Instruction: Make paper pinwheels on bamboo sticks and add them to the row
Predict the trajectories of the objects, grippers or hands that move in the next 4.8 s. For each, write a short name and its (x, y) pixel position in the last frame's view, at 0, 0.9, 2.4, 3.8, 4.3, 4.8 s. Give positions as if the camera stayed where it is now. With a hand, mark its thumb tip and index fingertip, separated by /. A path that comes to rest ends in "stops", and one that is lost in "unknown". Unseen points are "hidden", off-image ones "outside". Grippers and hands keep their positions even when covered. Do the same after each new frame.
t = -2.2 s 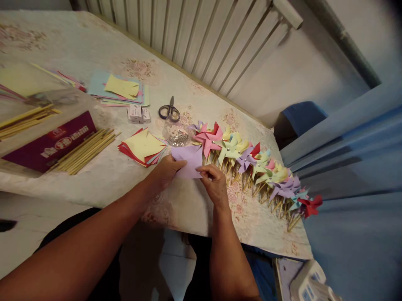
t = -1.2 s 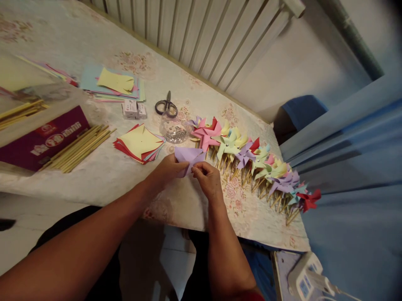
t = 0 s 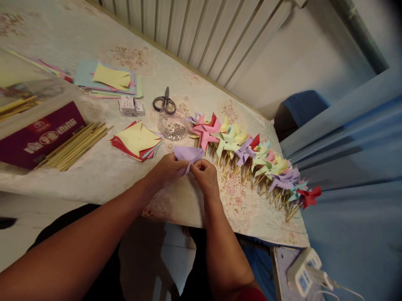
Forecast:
purple pinwheel paper: (188, 156) (189, 156) (193, 163) (199, 158) (195, 157) (184, 152)
left hand: (190, 164)/(191, 162) (190, 164)/(191, 161) (192, 168)/(192, 167) (197, 165)/(197, 165) (194, 162)/(193, 161) (185, 154)/(182, 151)
right hand: (192, 166)/(194, 170) (190, 165)/(193, 170) (190, 166)/(192, 161) (198, 160)/(198, 157) (195, 160)/(195, 156) (204, 163)/(203, 161)

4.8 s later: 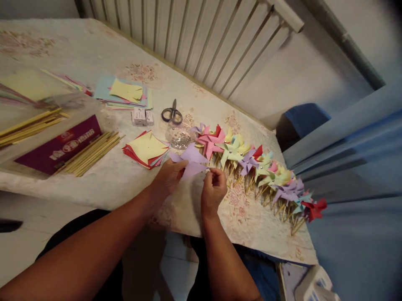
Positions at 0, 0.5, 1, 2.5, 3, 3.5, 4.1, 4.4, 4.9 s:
left hand: (192, 163)/(189, 160) (189, 160)/(186, 158) (191, 163)/(192, 161) (193, 172)/(194, 170) stops
right hand: (210, 173)/(209, 170) (206, 172)/(207, 170) (207, 171)/(205, 165) (196, 171)/(198, 175) (196, 170)/(198, 176) (192, 175)/(191, 174) (194, 171)/(196, 177) stops

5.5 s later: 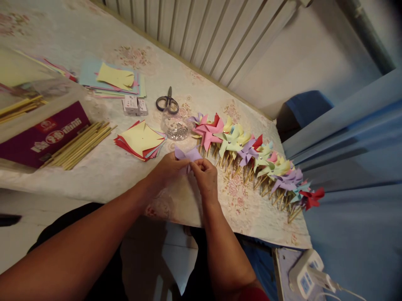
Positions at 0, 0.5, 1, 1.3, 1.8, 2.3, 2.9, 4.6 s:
purple pinwheel paper: (188, 156) (194, 164) (193, 167) (194, 164) (197, 158) (196, 158) (195, 159) (184, 155)
left hand: (192, 162)/(193, 161) (192, 166)/(191, 167) (195, 171)/(189, 172) (194, 162)/(193, 164) (200, 163)/(198, 162) (198, 161)/(195, 161) (198, 162)/(196, 160) (184, 158)/(178, 158)
right hand: (193, 161)/(194, 166) (203, 159)/(198, 166) (191, 170)/(193, 168) (195, 165)/(194, 162) (198, 160)/(199, 155) (196, 161)/(198, 156) (196, 161)/(197, 156) (193, 166)/(195, 166)

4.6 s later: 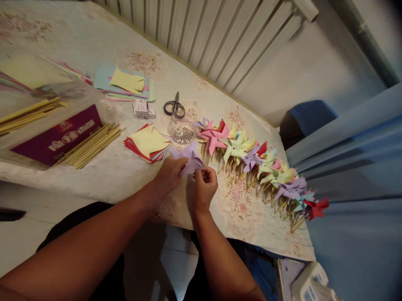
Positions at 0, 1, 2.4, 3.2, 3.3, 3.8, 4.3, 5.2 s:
right hand: (198, 170)/(201, 170) (202, 170)/(198, 162) (195, 167)/(196, 170) (192, 173)/(194, 176) (192, 173)/(195, 177) (197, 167)/(198, 172) (197, 167)/(198, 173) (203, 166)/(203, 170)

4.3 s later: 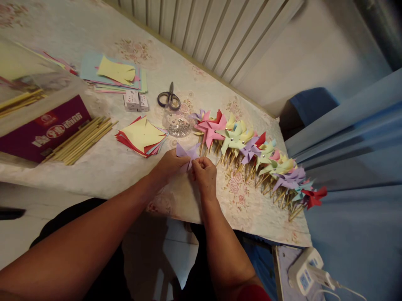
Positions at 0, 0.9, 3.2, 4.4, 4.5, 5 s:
purple pinwheel paper: (188, 154) (190, 154) (181, 158) (188, 153) stops
right hand: (193, 160)/(194, 166) (200, 159)/(200, 163) (178, 116)/(175, 117) (202, 174)/(197, 176) stops

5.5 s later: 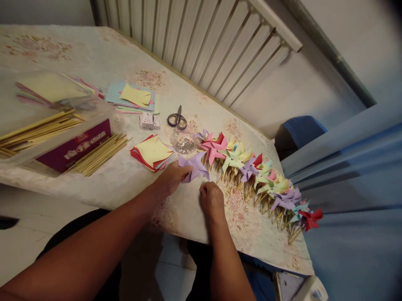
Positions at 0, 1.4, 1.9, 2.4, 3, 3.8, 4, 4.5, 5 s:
purple pinwheel paper: hidden (193, 165) (193, 165) (195, 169) (199, 171) (198, 172) stops
small metal pin: hidden hidden hidden (209, 181) (201, 176) (200, 176) (199, 177) hidden hidden
right hand: (205, 189)/(201, 191) (205, 190)/(201, 193) (205, 190)/(202, 192) (213, 183)/(210, 187) (204, 177)/(201, 181) (202, 178)/(199, 182) (202, 178)/(199, 183) (202, 180)/(199, 185) (200, 180)/(197, 186)

